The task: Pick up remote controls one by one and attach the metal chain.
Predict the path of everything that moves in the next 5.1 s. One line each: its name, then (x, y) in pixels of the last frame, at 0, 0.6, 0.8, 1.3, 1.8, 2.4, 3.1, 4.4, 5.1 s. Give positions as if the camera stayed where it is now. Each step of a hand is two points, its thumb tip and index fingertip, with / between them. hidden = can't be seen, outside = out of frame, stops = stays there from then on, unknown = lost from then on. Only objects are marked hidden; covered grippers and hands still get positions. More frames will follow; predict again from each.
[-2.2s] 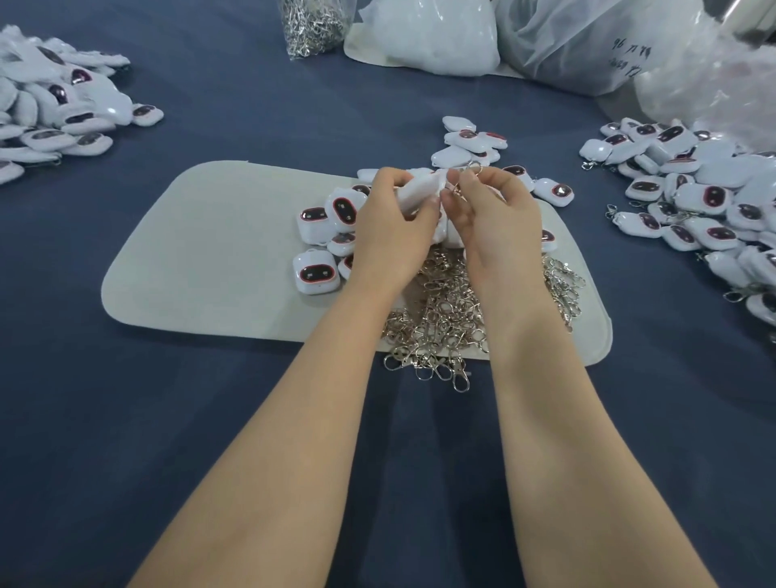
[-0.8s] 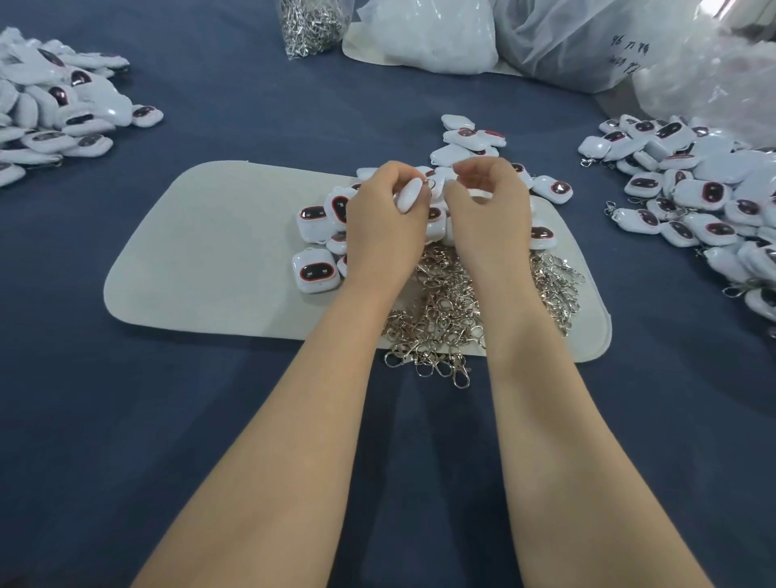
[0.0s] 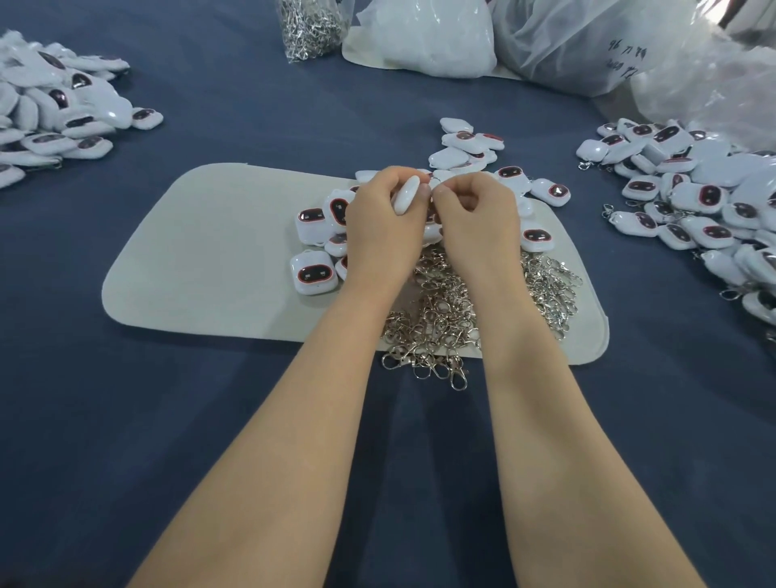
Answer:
left hand: (419, 184)/(428, 180) (416, 189)/(424, 196) (410, 181)/(418, 188) (402, 184)/(412, 195) (408, 189)/(418, 191) (423, 183)/(420, 165) (415, 177)/(408, 166) (409, 179)/(404, 166) (404, 177)/(396, 177)
right hand: (440, 187)/(434, 191) (434, 194)/(438, 184) (428, 187)/(430, 177) (424, 196)/(425, 186) (428, 196)/(430, 186) (453, 191)/(457, 179) (449, 187)/(450, 179) (440, 192)/(432, 188) (434, 175)/(436, 168)

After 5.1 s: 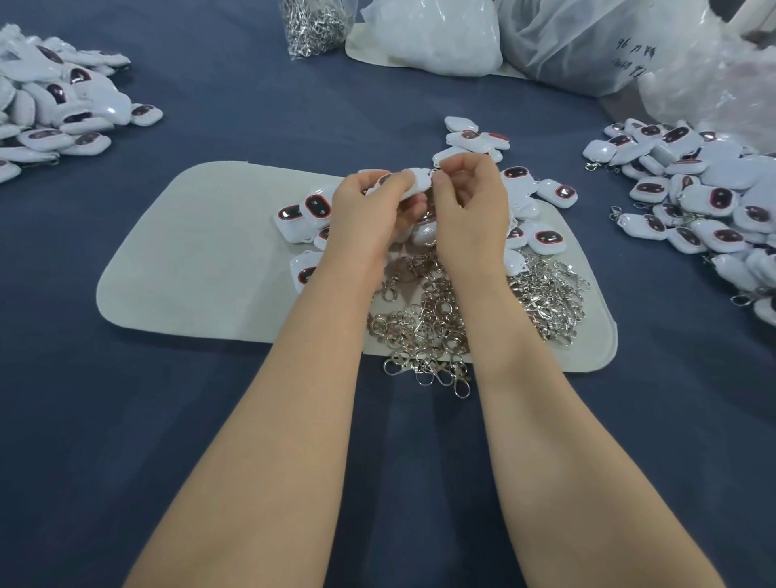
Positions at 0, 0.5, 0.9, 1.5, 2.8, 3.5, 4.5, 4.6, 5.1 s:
white remote control: (406, 183) (404, 181) (400, 169) (400, 171) (417, 176) (408, 158) (409, 172) (407, 170) (405, 155)
left hand: (408, 177)/(399, 177) (405, 177)/(399, 169) (404, 168)/(388, 150) (395, 169)/(399, 170) (411, 173)/(424, 178) (406, 158)/(399, 131) (400, 169)/(414, 172) (395, 165)/(400, 168) (405, 154)/(402, 130)
right hand: (439, 175)/(441, 168) (438, 176)/(440, 167) (445, 178)/(439, 173) (433, 178)/(430, 168) (447, 168)/(450, 160) (450, 174)/(444, 174) (444, 168)/(438, 162) (445, 170)/(436, 166) (431, 189)/(423, 185)

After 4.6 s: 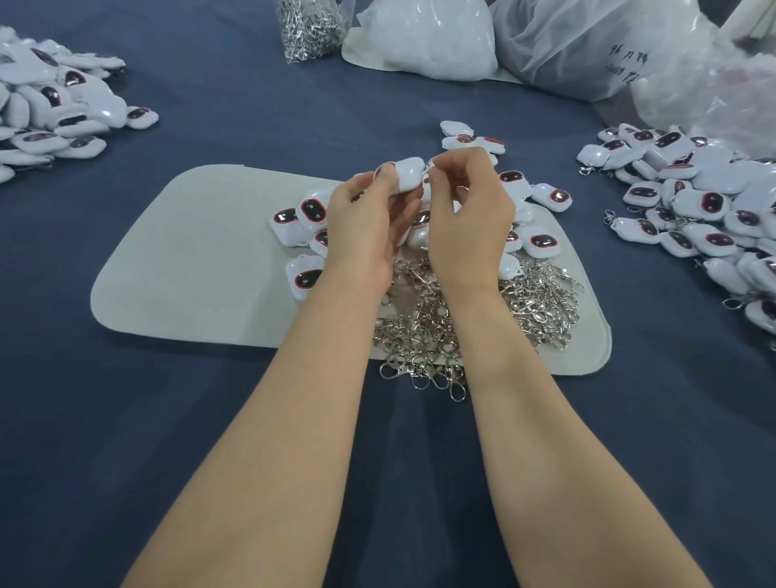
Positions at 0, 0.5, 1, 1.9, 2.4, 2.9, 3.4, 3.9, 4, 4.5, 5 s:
white remote control: (403, 175) (400, 160) (404, 177) (410, 151) (417, 143) (408, 169) (402, 155) (466, 154) (521, 154) (626, 234) (626, 234)
metal chain with clasp: (429, 169) (419, 189) (431, 175) (424, 182) (431, 181) (439, 179) (427, 183) (449, 205) (477, 181) (589, 216) (589, 216)
white remote control: hidden hidden hidden hidden hidden hidden hidden hidden hidden (368, 200) (390, 158)
left hand: (391, 169)/(396, 172) (401, 158)/(398, 135) (394, 173)/(398, 174) (408, 155)/(407, 126) (410, 159)/(413, 124) (395, 169)/(390, 168) (399, 157)/(390, 137) (393, 163)/(377, 121) (393, 182)/(384, 150) (391, 232)/(385, 202) (370, 160)/(377, 156)
right hand: (441, 175)/(432, 170) (426, 193)/(418, 189) (438, 175)/(443, 166) (438, 190)/(427, 187) (438, 183)/(437, 177) (451, 173)/(451, 165) (440, 186)/(430, 177) (472, 153)/(479, 166) (514, 162)/(513, 173) (438, 198)/(443, 185) (455, 191)/(446, 180)

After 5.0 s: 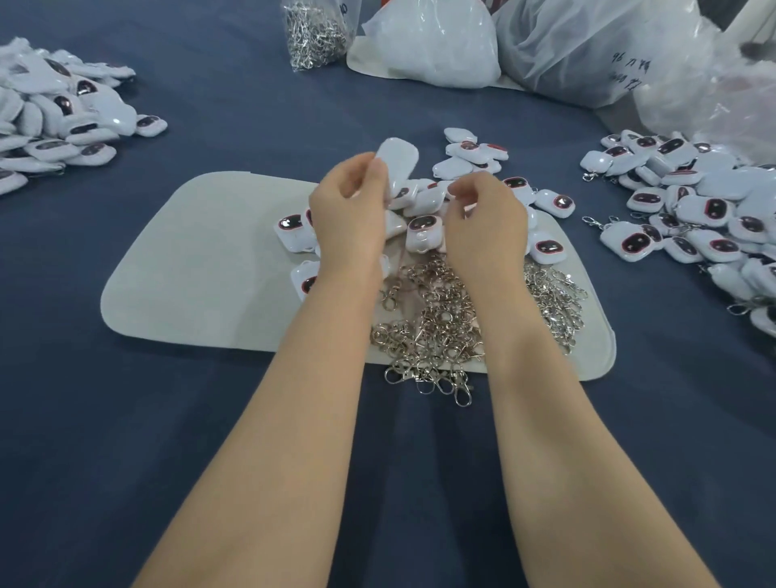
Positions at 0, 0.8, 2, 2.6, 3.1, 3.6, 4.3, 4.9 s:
white remote control: (394, 165) (370, 185) (394, 196) (387, 180) (387, 181) (385, 175) (391, 186) (402, 185)
metal chain with clasp: hidden (410, 255) (437, 189) (427, 184) (432, 190) (426, 190) (435, 196) (435, 195)
left hand: (375, 167)/(381, 163) (354, 160)/(388, 171) (420, 183)/(426, 186) (419, 185)/(425, 189) (420, 189)/(429, 197) (409, 187)/(416, 191) (399, 178)/(363, 162) (410, 171)/(390, 168)
right hand: (459, 197)/(450, 186) (419, 256)/(419, 257) (463, 196)/(453, 172) (438, 191)/(431, 178) (440, 190)/(444, 179) (433, 195)/(434, 186) (451, 200)/(449, 191) (443, 203)/(438, 192)

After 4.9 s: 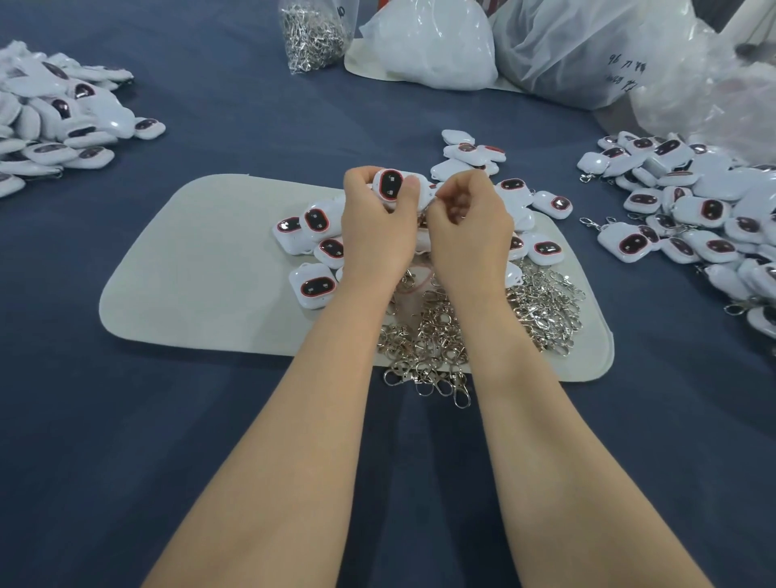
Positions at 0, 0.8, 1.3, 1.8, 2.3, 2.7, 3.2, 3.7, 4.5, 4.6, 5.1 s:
metal chain with clasp: (433, 198) (426, 212) (425, 205) (422, 207) (420, 208) (426, 187) (419, 192) (420, 194) (426, 199) (420, 198) (427, 179)
left hand: (409, 173)/(388, 170) (407, 176)/(385, 173) (405, 180)/(384, 176) (405, 183)/(384, 178) (407, 186)/(388, 178) (395, 182)/(405, 192) (386, 179)/(378, 177) (390, 183)/(398, 191) (398, 183)/(405, 191) stops
right hand: (441, 205)/(436, 195) (442, 206)/(440, 194) (439, 208)/(434, 202) (438, 208)/(432, 206) (432, 210)/(425, 209) (431, 190)/(433, 177) (434, 195)/(425, 196) (434, 195)/(430, 188) (439, 177)/(433, 176) (428, 182)/(424, 177) (436, 179)/(437, 169)

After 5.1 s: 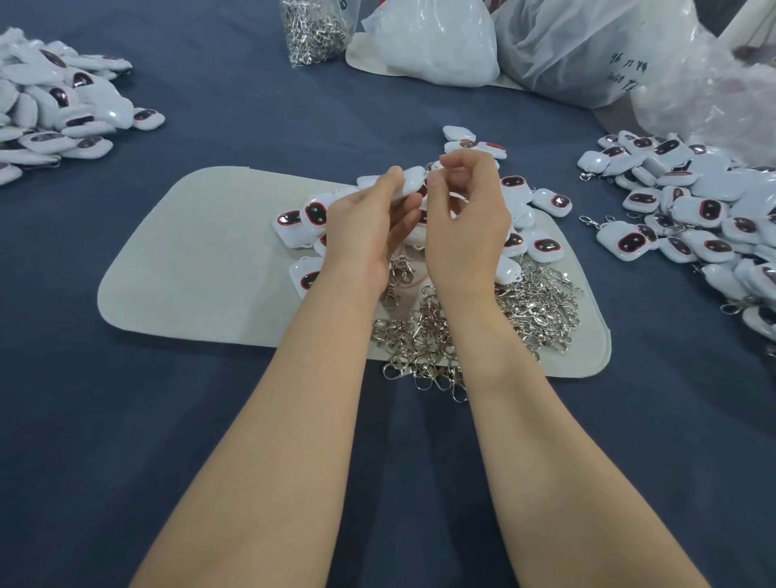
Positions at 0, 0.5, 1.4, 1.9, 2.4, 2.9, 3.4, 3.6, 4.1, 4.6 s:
white remote control: (405, 182) (404, 167) (396, 184) (398, 168) (396, 173) (415, 171) (649, 218) stops
metal chain with clasp: (429, 173) (430, 181) (425, 179) (428, 180) (425, 180) (521, 199) (613, 217) stops
white remote control: hidden hidden hidden hidden hidden hidden (459, 232) (457, 223) (440, 169) (355, 166)
left hand: (401, 175)/(407, 185) (410, 165)/(401, 142) (390, 175)/(393, 177) (403, 166)/(391, 142) (397, 167)/(386, 154) (396, 150)/(387, 125) (378, 151)/(376, 149) (387, 166)/(388, 152) (441, 166)/(445, 150) (347, 170)/(351, 170)
right hand: (438, 173)/(439, 164) (442, 188)/(433, 184) (440, 181)/(430, 173) (435, 190)/(431, 178) (436, 194)/(428, 186) (413, 178)/(420, 185) (506, 186)/(532, 162) (449, 225)/(464, 201) (453, 148)/(460, 170) (391, 269)/(394, 253)

